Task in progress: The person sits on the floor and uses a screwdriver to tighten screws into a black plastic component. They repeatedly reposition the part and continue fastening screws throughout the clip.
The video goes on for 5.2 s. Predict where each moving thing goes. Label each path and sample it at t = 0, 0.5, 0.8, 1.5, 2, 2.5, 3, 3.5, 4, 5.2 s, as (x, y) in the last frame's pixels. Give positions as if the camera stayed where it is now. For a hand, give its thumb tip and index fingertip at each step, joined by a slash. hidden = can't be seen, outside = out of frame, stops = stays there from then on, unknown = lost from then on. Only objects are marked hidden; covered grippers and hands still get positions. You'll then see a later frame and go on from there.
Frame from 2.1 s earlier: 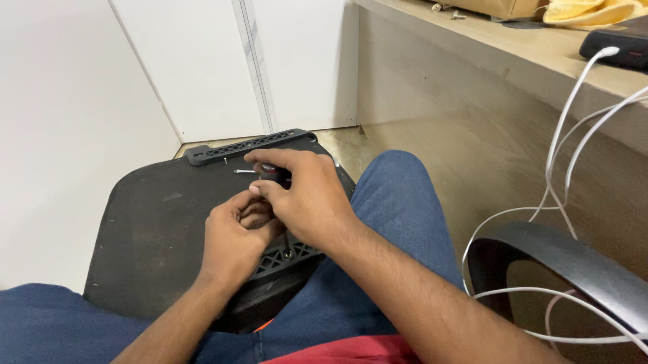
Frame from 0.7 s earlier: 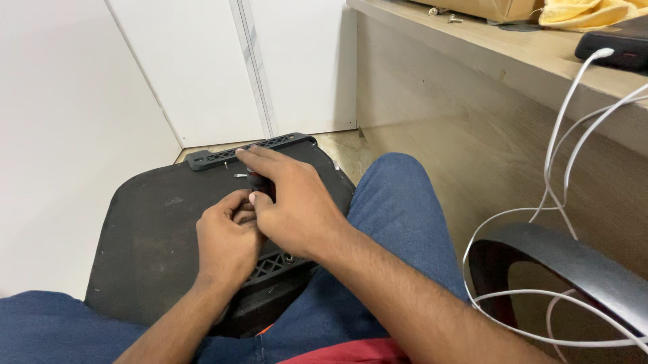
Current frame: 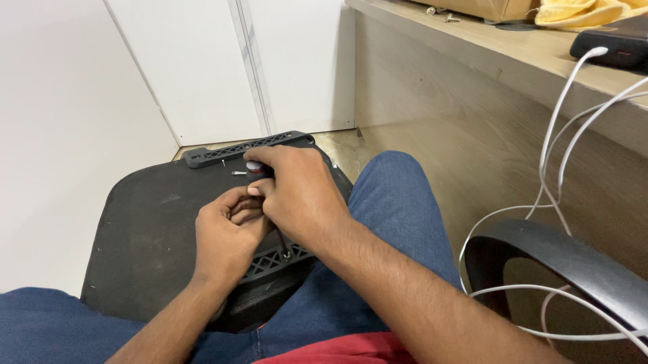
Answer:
left hand: (273, 210)/(270, 194) (273, 209)/(266, 195) (267, 207)/(266, 195) (262, 208)/(263, 206) (261, 208)/(269, 194) (261, 210)/(269, 198) (263, 204)/(257, 193) (258, 207)/(268, 194) (268, 206)/(264, 184) (264, 200)/(266, 189)
right hand: (258, 180)/(250, 155) (258, 186)/(266, 152) (255, 178)/(246, 145) (246, 183)/(238, 154) (255, 181)/(240, 162) (256, 180)/(245, 161) (253, 182)/(246, 163) (250, 183)/(261, 165) (252, 179)/(244, 164) (254, 177)/(232, 157)

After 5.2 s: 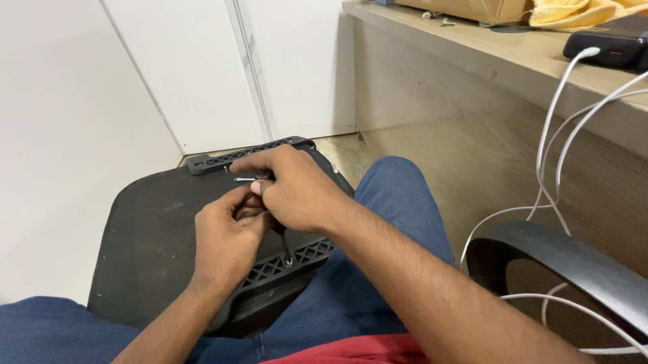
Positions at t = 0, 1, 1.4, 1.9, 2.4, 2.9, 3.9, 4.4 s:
left hand: (266, 207)/(268, 196) (260, 214)/(263, 202) (266, 216)/(266, 204) (263, 217)/(270, 218) (269, 216)/(276, 204) (262, 215)/(260, 203) (269, 216)/(266, 207) (263, 210)/(261, 192)
right hand: (256, 185)/(234, 166) (245, 193)/(239, 173) (246, 192)/(243, 168) (248, 196)/(252, 170) (264, 192)/(247, 169) (261, 196)/(250, 170) (265, 202)/(255, 174) (300, 204)/(293, 188)

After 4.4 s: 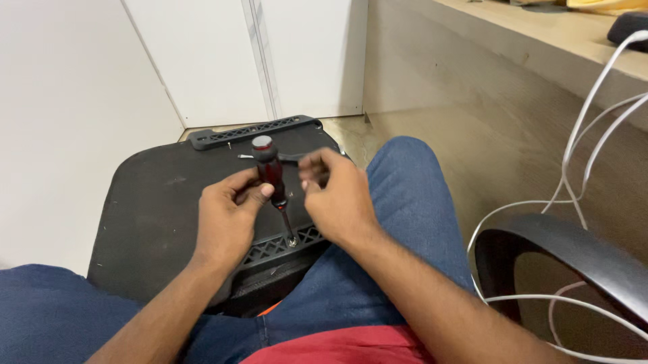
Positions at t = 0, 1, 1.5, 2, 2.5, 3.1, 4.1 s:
red and black screwdriver: (274, 184) (278, 185) (295, 176) (275, 185) (272, 185) (284, 181) (369, 156)
left hand: (269, 189)/(267, 171) (267, 225)/(268, 198) (289, 242)/(282, 231) (289, 239)/(282, 237) (289, 239)/(281, 235) (288, 239)/(284, 234) (287, 240)/(286, 224)
right hand: (307, 184)/(301, 168) (273, 168)/(266, 129) (274, 161)/(301, 132) (264, 162)/(265, 131) (254, 172)/(259, 140) (272, 158)/(277, 129) (379, 131)/(375, 105)

